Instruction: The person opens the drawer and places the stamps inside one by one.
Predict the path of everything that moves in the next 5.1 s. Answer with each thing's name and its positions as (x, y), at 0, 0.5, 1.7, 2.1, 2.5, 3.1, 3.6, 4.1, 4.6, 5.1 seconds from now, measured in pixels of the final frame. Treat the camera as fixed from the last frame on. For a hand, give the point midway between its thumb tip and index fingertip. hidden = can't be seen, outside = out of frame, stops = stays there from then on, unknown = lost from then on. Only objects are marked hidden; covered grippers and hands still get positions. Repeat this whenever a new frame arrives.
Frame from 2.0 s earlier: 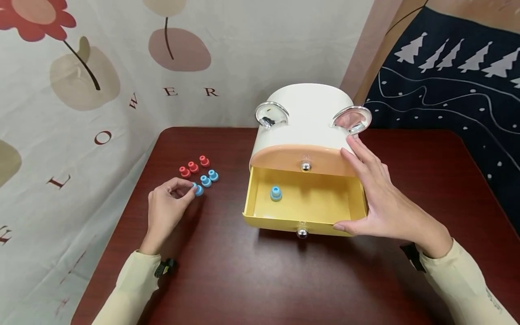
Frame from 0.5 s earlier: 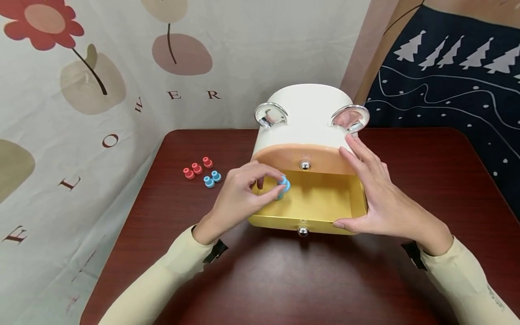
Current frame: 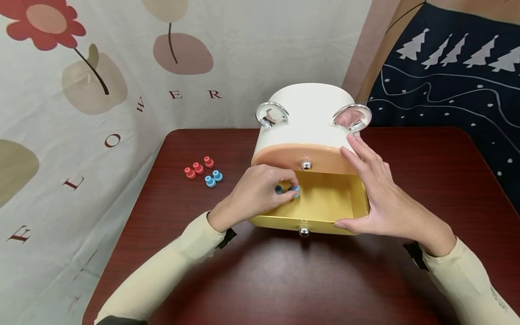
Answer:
small blue stamp: (210, 181) (210, 181) (210, 181) (210, 181) (211, 181) (211, 184) (212, 187) (228, 183) (260, 191) (271, 198)
left hand: (289, 192) (288, 192) (207, 183) (203, 180) (203, 182) (201, 182) (202, 186) (213, 185) (246, 194) (262, 200)

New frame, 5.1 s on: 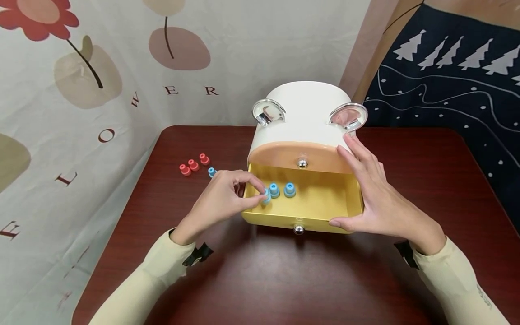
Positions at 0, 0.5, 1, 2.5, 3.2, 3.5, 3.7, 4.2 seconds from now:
small blue stamp: (212, 172) (212, 172) (212, 172) (212, 172) (218, 174) (220, 182) (220, 185) (226, 179)
left hand: (258, 197) (260, 201) (258, 195) (203, 175) (208, 174) (210, 181) (209, 183) (215, 179)

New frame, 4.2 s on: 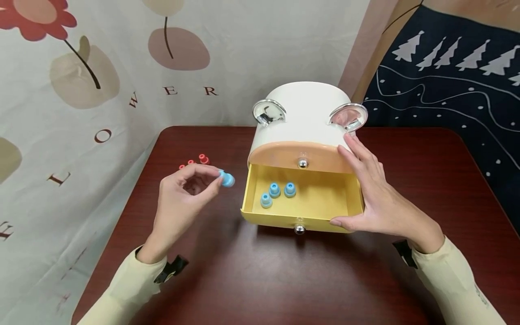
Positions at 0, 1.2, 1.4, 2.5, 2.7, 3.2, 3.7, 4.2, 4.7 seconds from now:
small blue stamp: (227, 179) (284, 198) (284, 200) (284, 201) (284, 201) (284, 201) (284, 201) hidden hidden
yellow drawer: (302, 200) (302, 200) (302, 200) (302, 200) (302, 200) (303, 199) (303, 188) (302, 179) (300, 177)
left hand: (216, 179) (276, 201) (277, 203) (286, 240) (288, 241) (295, 233) (294, 211) (294, 187) (292, 186)
right hand: (330, 184) (328, 186) (328, 186) (330, 184) (330, 184) (330, 184) (330, 175) (330, 163) (329, 162)

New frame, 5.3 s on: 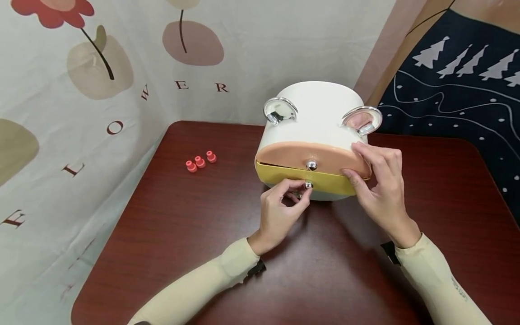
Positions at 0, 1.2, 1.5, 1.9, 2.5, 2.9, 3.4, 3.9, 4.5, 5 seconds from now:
pale green drawer: (319, 195) (319, 195) (319, 195) (319, 195) (306, 190) (304, 195) (303, 206) stops
left hand: (302, 188) (297, 184) (294, 190) (294, 194) (296, 194) (296, 209) (295, 227) (252, 220) (178, 175) (177, 162)
right hand: (343, 159) (315, 151) (318, 156) stops

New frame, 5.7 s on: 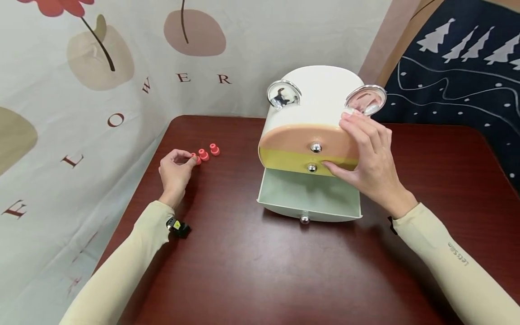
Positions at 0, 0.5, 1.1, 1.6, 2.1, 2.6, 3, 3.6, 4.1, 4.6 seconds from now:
small red stamp: (196, 159) (199, 167) (230, 177) (265, 176) (286, 183) (294, 190) stops
left hand: (186, 156) (188, 165) (218, 175) (253, 174) (275, 181) (287, 188) (293, 191) (280, 185) (235, 164) (201, 153)

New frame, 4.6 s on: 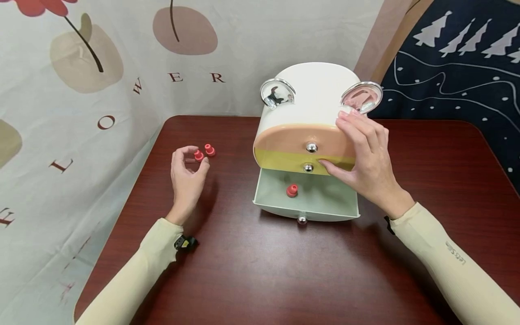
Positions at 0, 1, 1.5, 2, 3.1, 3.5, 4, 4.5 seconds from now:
small red stamp: (198, 155) (199, 156) (209, 163) (226, 172) (297, 193) (301, 201) (305, 204) (305, 202)
left hand: (194, 155) (192, 156) (199, 160) (216, 169) (289, 193) (295, 201) (299, 204) (293, 186)

